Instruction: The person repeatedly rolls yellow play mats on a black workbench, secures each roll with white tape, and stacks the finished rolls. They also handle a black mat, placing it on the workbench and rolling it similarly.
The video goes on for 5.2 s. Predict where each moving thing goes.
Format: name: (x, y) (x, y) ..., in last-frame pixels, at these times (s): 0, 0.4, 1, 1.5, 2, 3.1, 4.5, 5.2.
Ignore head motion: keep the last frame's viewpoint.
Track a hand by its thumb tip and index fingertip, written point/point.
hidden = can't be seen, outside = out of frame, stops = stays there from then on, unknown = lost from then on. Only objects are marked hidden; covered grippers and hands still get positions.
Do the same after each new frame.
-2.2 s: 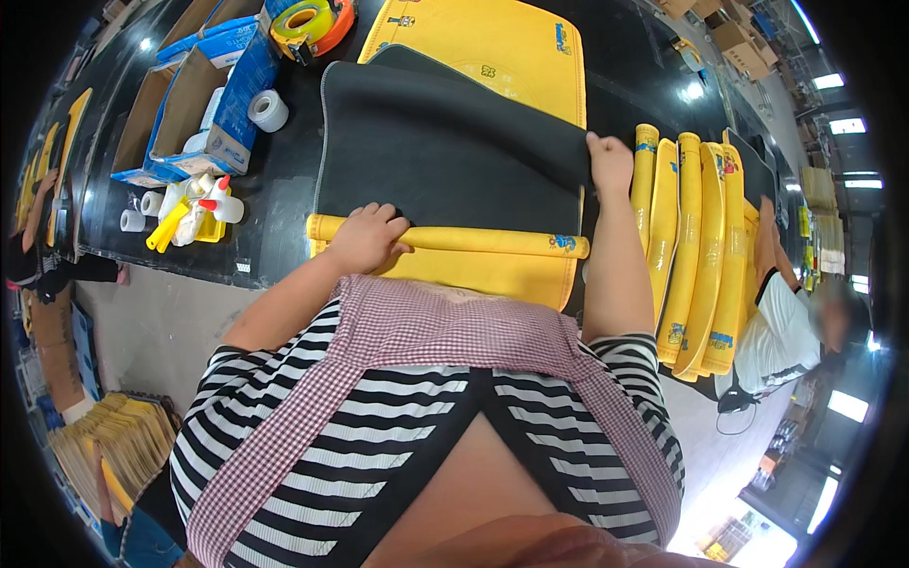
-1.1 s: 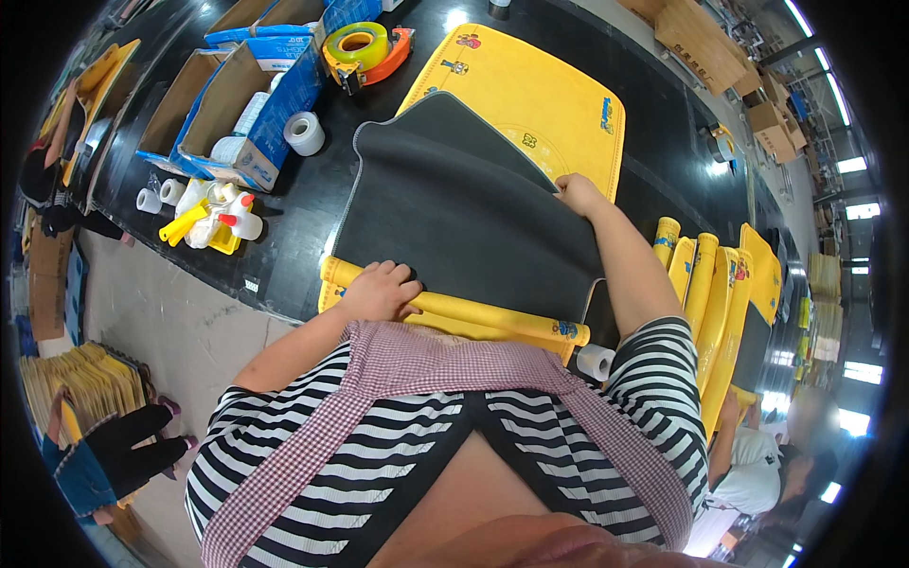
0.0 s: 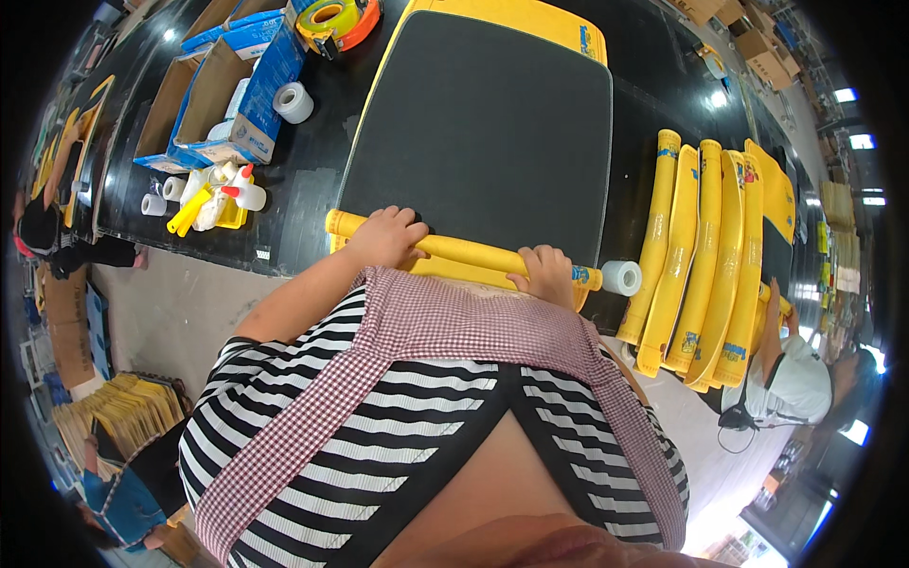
yellow play mat with black backing: (480, 156) (484, 202) (477, 162) (476, 143) (491, 106) (491, 165) (492, 212) (474, 204)
roll of white-clear tape: (621, 278) (621, 278) (621, 278) (621, 278) (621, 278) (621, 278) (621, 278) (623, 254)
left hand: (418, 254)/(421, 233) (409, 263)/(419, 237) (460, 170)/(463, 134) (460, 206)/(459, 175) (498, 123)/(491, 105) (465, 220)/(485, 184) (468, 232)/(490, 196) (476, 227)/(490, 187)
right hand: (514, 275)/(522, 251) (521, 301)/(527, 268) (537, 209)/(555, 175) (511, 202)/(521, 170) (524, 163)/(539, 126) (517, 164)/(528, 144) (583, 223)/(591, 197) (607, 249)/(607, 227)

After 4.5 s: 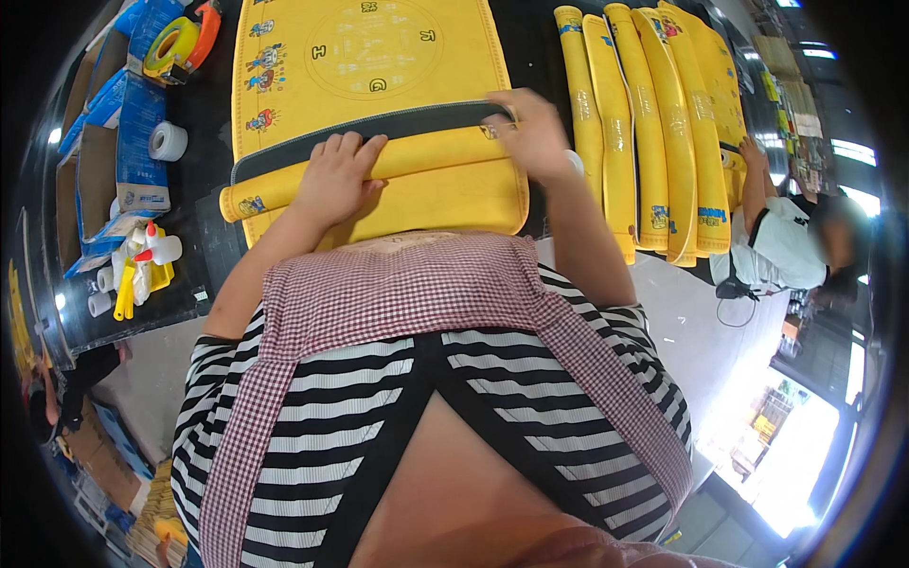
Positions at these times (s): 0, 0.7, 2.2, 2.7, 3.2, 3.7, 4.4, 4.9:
yellow play mat with black backing: (391, 153) (371, 154) (378, 170) (370, 157) (363, 107) (360, 70) (352, 82) (338, 31)
roll of white-clear tape: (574, 165) (547, 143) (404, 216) (384, 168) (385, 151) (372, 36) (386, 142) (368, 8)
left hand: (375, 184)/(383, 139) (383, 176)/(381, 130) (397, 122)/(389, 116) (350, 181)/(347, 151) (355, 129)/(354, 88) (352, 87)/(343, 51) (330, 68)/(322, 49) (338, 53)/(324, 19)
right hand: (493, 127)/(493, 97) (526, 145)/(518, 122) (397, 198)/(396, 125) (391, 146)/(380, 96) (379, 140)/(365, 104) (372, 35)/(366, 31) (378, 129)/(362, 94) (350, 29)/(351, 8)

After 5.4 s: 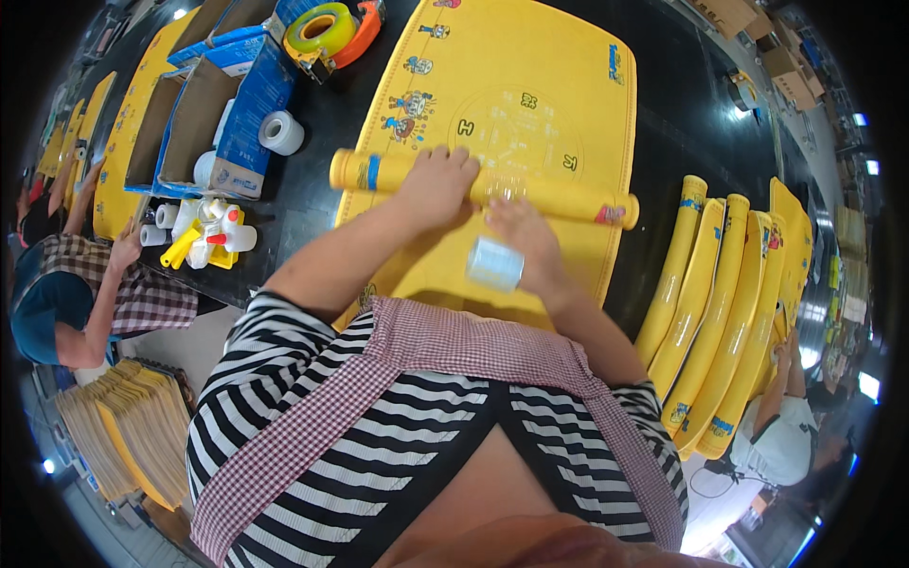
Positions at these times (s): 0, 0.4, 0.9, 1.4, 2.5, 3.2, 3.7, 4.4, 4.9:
yellow play mat with black backing: (487, 186) (495, 185) (508, 126) (522, 127) (791, 309) (760, 304) (744, 317) stops
roll of white-clear tape: (496, 264) (498, 264) (516, 165) (512, 276) (761, 370) (732, 355) (731, 354) (730, 354) (763, 371)
left hand: (472, 208)/(469, 171) (480, 164)/(476, 140) (498, 146)/(504, 108) (510, 151)/(499, 121) (448, 286)/(467, 275) stops
right hand: (494, 247)/(489, 218) (497, 249)/(503, 208) (511, 158)/(516, 129) (503, 272)/(499, 253) (764, 364)/(764, 356) (742, 354)/(742, 341) (740, 353)/(739, 341) (740, 352)/(740, 339) (766, 357)/(764, 347)

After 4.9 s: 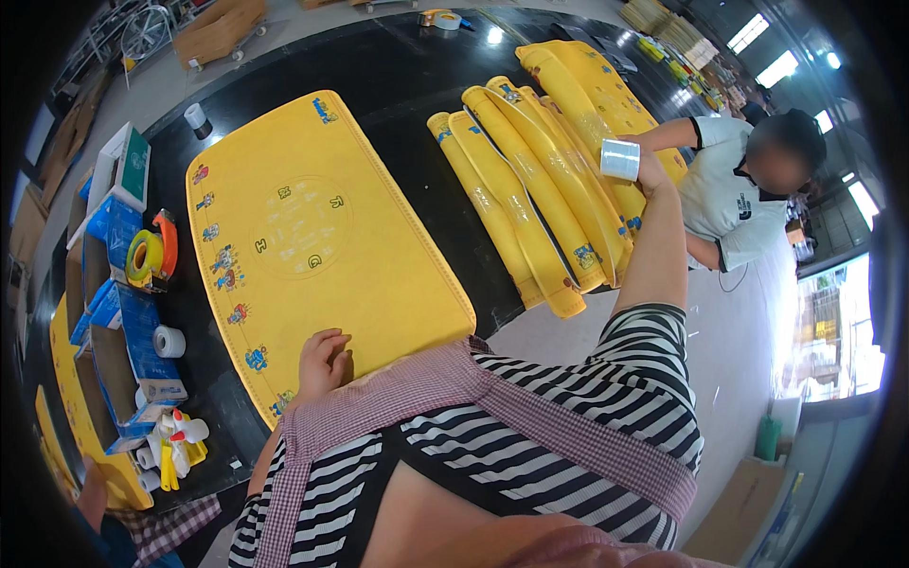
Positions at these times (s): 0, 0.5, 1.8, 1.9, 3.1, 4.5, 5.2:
roll of white-clear tape: (619, 159) (609, 176) (467, 247) stops
yellow play mat with black backing: (310, 246) (310, 246) (312, 248) (312, 252) (255, 156) (283, 196) (319, 276)
left hand: (343, 354)/(344, 339) (343, 352)/(344, 337) (267, 387)/(256, 382) (271, 387)/(262, 380) (201, 267)/(190, 260) (212, 329)/(216, 317) (338, 400)/(334, 395)
right hand: (616, 149)/(608, 147) (603, 167)/(595, 171) (427, 318)/(426, 307) (408, 332)/(404, 320) (192, 20)/(168, 47) (427, 173)/(425, 149) (459, 294)/(458, 285)

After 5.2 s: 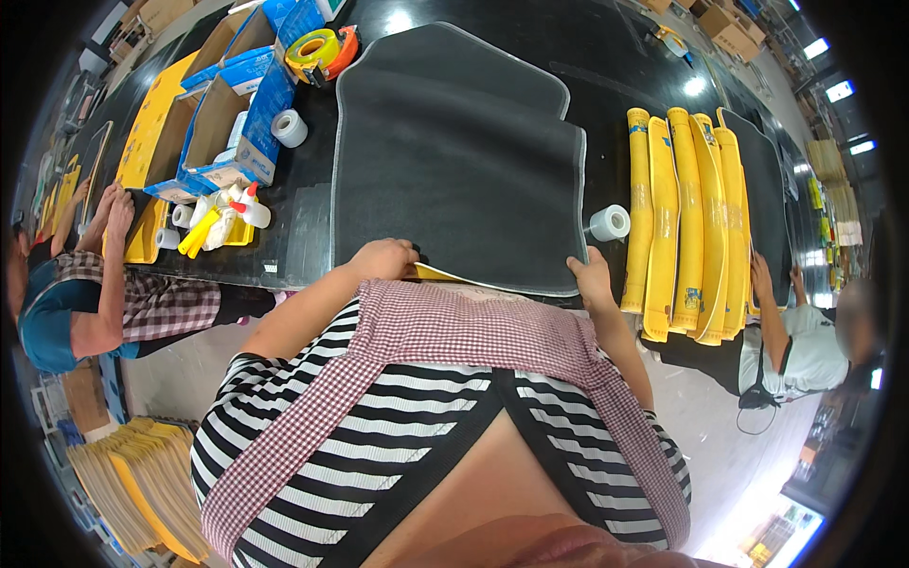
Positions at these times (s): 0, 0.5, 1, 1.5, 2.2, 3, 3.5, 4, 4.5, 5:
yellow play mat with black backing: (462, 163) (468, 141) (458, 142) (459, 143) (458, 167) (458, 188) (458, 185) (453, 191) (453, 188) (452, 184)
left hand: (410, 273)/(409, 267) (411, 275)/(411, 270) (408, 257)/(413, 248) (421, 206)/(422, 193) (424, 229)/(433, 217) (424, 237)/(428, 232) (426, 232)/(413, 226) (432, 234)/(413, 227) (419, 235)/(417, 230) (415, 228)/(400, 223)
right hand: (569, 258)/(571, 250) (514, 254)/(539, 214) (499, 260)/(506, 220) (525, 222)/(516, 211) (501, 242)/(496, 219) (500, 248)/(498, 242) (502, 241)/(511, 232) (518, 248)/(512, 241) (526, 251)/(513, 241) (531, 246)/(514, 239)

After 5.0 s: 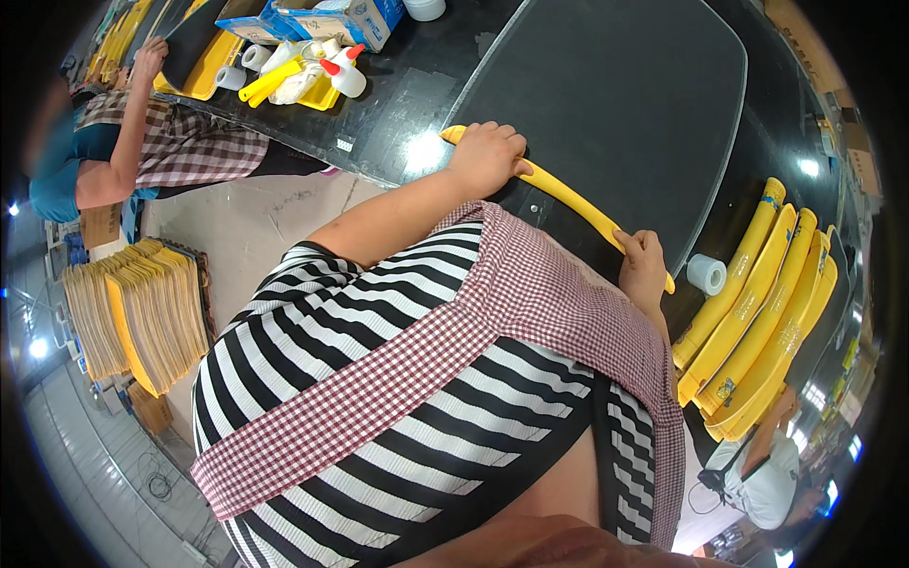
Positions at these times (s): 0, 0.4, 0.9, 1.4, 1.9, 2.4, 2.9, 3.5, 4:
yellow play mat with black backing: (589, 145) (591, 141) (587, 147) (591, 150) (594, 139) (599, 127) (604, 132) (629, 103) (638, 99)
left hand: (529, 168)/(515, 155) (531, 168)/(506, 153) (524, 166)/(491, 141) (517, 158)/(502, 142) (508, 175)/(511, 159) (527, 138)/(525, 130) (524, 174)/(538, 125) (574, 97)/(574, 60) (570, 137)/(569, 120)
right hand: (630, 251)/(619, 234) (632, 241)/(633, 237) (632, 242)/(649, 253) (630, 243)/(648, 247) (630, 255)/(642, 249) (650, 230)/(653, 225) (616, 233)/(649, 208) (645, 178)/(661, 180) (637, 190)/(647, 189)

